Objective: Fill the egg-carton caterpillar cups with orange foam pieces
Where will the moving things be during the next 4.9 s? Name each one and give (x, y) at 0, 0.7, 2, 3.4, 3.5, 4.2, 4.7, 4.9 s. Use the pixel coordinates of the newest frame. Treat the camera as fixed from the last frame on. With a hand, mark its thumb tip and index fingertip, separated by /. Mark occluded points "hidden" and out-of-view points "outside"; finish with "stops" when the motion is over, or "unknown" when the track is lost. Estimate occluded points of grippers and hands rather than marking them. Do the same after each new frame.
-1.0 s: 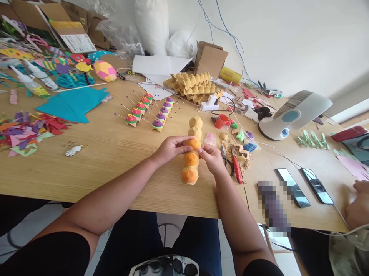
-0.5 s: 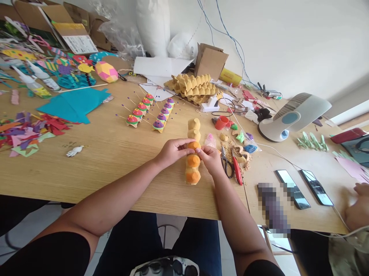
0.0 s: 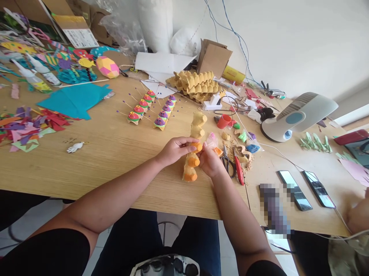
left hand: (196, 147)/(198, 140) (193, 145)/(186, 143) (193, 141)/(194, 137) (191, 141)/(192, 133) (191, 141)/(191, 133) (193, 142)/(191, 131) stops
right hand: (203, 143)/(196, 145) (198, 145)/(192, 147) (203, 141)/(196, 143) (202, 147)/(197, 152) (199, 148)/(197, 154) (194, 150)/(198, 158) stops

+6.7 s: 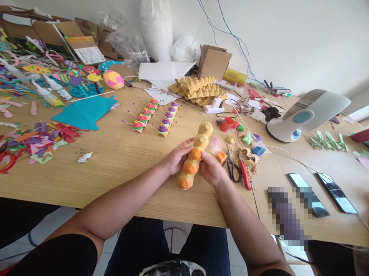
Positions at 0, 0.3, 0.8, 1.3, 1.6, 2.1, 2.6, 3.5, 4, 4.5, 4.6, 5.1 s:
left hand: (195, 146)/(197, 138) (195, 148)/(197, 138) (195, 150)/(200, 140) (195, 148)/(199, 140) (196, 150)/(196, 140) (195, 148)/(197, 140) (195, 148)/(197, 140) (196, 150)/(194, 136) (198, 155)/(198, 138) (201, 161)/(202, 143) (201, 162)/(202, 144) (194, 144)/(198, 148)
right hand: (201, 152)/(196, 152) (202, 151)/(195, 152) (201, 152)/(196, 153) (202, 150)/(197, 152) (200, 151)/(196, 153) (201, 150)/(195, 152) (200, 150)/(195, 152) (201, 152)/(198, 153) (199, 153)/(200, 157) (199, 150)/(200, 160) (199, 150)/(200, 160) (204, 147)/(203, 162)

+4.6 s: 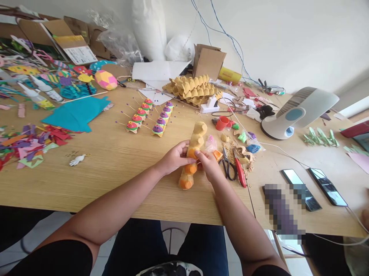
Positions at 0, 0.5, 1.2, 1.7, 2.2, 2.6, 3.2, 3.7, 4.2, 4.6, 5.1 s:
egg-carton strip with orange-topped cups: (193, 154) (191, 157) (185, 169) stops
small clear bag of orange foam clay: (217, 155) (217, 155) (215, 153) (207, 150) (201, 154) (202, 154) (198, 156) stops
left hand: (197, 161)/(197, 143) (188, 143)/(193, 147) (182, 142)/(184, 139) (184, 141)/(185, 141) (190, 148)/(191, 146) (190, 148)/(191, 147) (191, 149)/(192, 147) (192, 150)/(192, 149) (191, 151)/(193, 147) (193, 152)/(193, 150) (193, 152)/(193, 152)
right hand: (194, 149)/(196, 159) (199, 147)/(198, 161) (209, 153)/(214, 144) (200, 147)/(204, 139) (191, 154)/(195, 141) (191, 155)/(194, 142) (200, 149)/(193, 144) (199, 150)/(192, 146) (200, 149)/(193, 146) (197, 151)/(191, 148) (199, 150)/(195, 146)

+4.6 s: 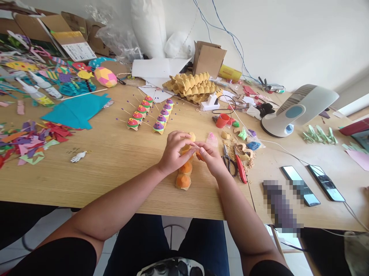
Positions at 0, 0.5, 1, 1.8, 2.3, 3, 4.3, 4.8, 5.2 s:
small clear bag of orange foam clay: (198, 152) (199, 150) (203, 150) (202, 151) (198, 143) (199, 149) (201, 142) (202, 147) (201, 153)
left hand: (195, 148)/(194, 146) (195, 148)/(194, 149) (192, 146)/(194, 146) (195, 148)/(192, 149) (197, 153)/(197, 155) (192, 150)/(190, 154) (192, 146)/(194, 142) (194, 148)/(195, 145) (196, 153)/(197, 147)
right hand: (199, 147)/(192, 145) (200, 146)/(196, 143) (191, 155)/(196, 146) (191, 156)/(195, 152) (194, 152)/(198, 157) (192, 156)/(196, 146) (208, 140)/(200, 150) (206, 143)/(207, 155) unknown

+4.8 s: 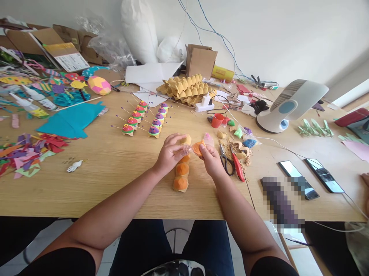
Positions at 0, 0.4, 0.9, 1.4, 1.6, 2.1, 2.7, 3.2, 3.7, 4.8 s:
small clear bag of orange foam clay: (197, 148) (196, 155) (194, 153) (195, 152) (198, 150) (201, 152) (199, 152) (197, 152) (209, 147) (197, 150)
small piece of orange foam clay: hidden hidden hidden hidden hidden hidden hidden (182, 155) (164, 133) (178, 146)
left hand: (189, 149)/(190, 147) (192, 154)/(192, 149) (191, 154)/(191, 149) (192, 154)/(192, 148) (191, 152)/(191, 147) (194, 156)/(194, 151) (193, 156)/(194, 150) (191, 154)/(189, 152) (163, 130)/(163, 131) (188, 150)/(185, 144)

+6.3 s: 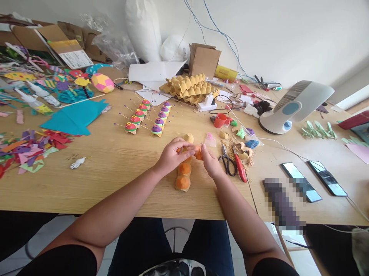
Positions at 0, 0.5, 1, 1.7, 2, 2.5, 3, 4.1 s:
small clear bag of orange foam clay: (198, 153) (200, 153) (212, 146) stops
small piece of orange foam clay: hidden hidden (174, 142) (196, 146) (191, 150) (191, 151) (196, 153) (194, 147)
left hand: (195, 152)/(195, 145) (196, 152)/(191, 152) (172, 133)/(178, 132) (184, 139)/(192, 135) (196, 154)/(198, 146) (194, 152)/(196, 145) (195, 152)/(197, 150) (191, 148)/(193, 142)
right hand: (202, 144)/(193, 153) (195, 149)/(195, 154) (210, 143)/(211, 136) (196, 147)/(196, 145) (196, 148)/(195, 154) (194, 151)/(195, 156) (198, 146)/(196, 157) (199, 144)/(196, 148)

